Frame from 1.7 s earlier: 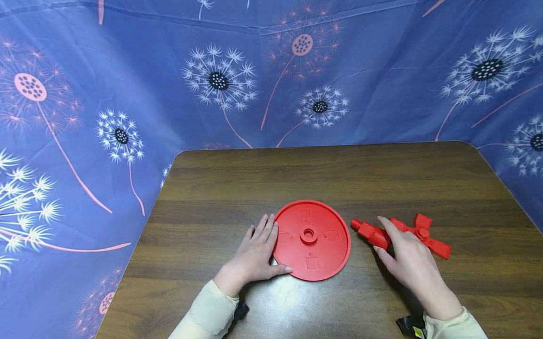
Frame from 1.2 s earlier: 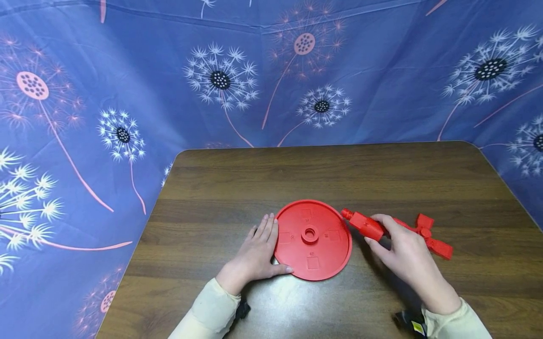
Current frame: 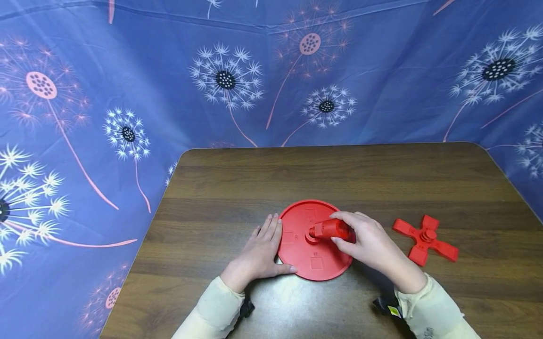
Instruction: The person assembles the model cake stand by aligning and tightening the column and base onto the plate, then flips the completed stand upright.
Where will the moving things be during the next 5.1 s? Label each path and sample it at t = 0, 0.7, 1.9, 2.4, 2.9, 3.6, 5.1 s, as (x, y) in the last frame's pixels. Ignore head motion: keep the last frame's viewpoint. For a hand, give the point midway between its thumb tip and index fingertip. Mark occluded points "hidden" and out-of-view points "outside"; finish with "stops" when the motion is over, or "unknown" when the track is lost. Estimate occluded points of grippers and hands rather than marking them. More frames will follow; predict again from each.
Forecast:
red threaded column: (329, 229) (319, 229) (315, 230) stops
right hand: (339, 231) (324, 226) stops

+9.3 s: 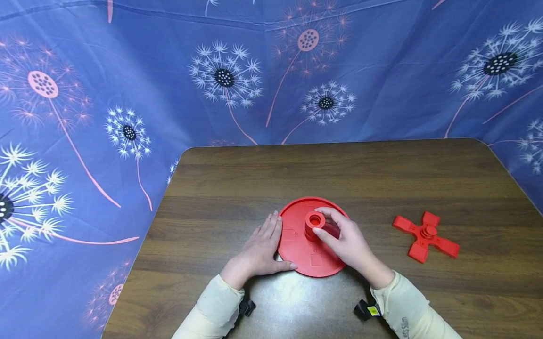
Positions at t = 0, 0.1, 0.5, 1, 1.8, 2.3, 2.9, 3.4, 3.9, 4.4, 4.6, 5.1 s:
right hand: (319, 224) (319, 224) (321, 221) (320, 221) (320, 224) (320, 221) (320, 223) (320, 222) (320, 222) (345, 223) (373, 223) (458, 231)

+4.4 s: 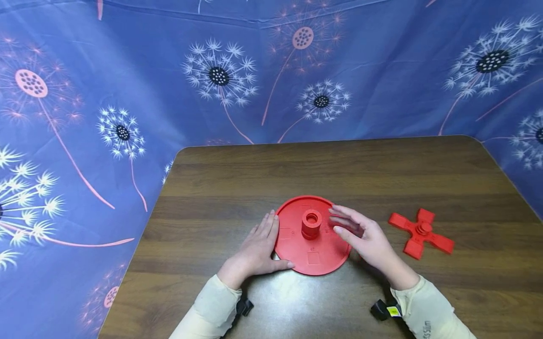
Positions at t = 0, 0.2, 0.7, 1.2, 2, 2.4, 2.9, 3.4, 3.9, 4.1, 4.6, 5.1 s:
red cross-shaped base: (422, 232) (422, 232) (422, 232) (422, 232) (415, 229) (414, 223) (386, 214) (349, 212) (329, 214) (324, 214) (314, 208) (313, 214)
right hand: (341, 221) (369, 221) (452, 227) (455, 247) (451, 246) (450, 230) (415, 211) (370, 205) (332, 210) (320, 215) (305, 220) (299, 232)

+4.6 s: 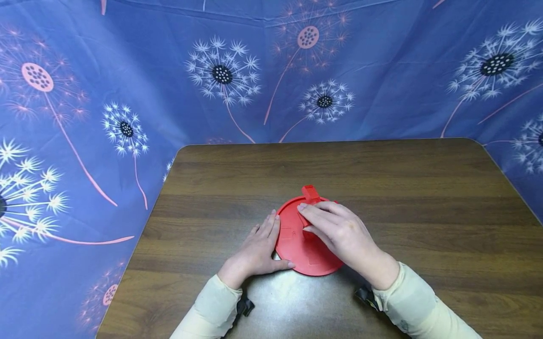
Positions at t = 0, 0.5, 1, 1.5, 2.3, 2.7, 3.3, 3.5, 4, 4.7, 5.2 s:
right hand: (306, 221) (300, 232) (305, 227) (341, 199) (349, 223) (343, 236) (333, 245) (343, 232) (350, 205) (350, 221) (342, 238)

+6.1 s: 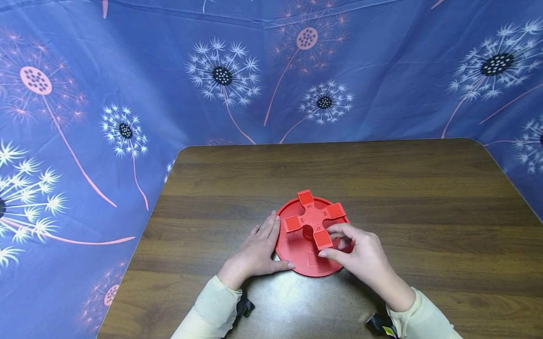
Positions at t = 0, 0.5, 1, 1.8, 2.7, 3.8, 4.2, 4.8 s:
right hand: (330, 245) (352, 217) (348, 215) (334, 243) (334, 238) (347, 233) (331, 244) (322, 247)

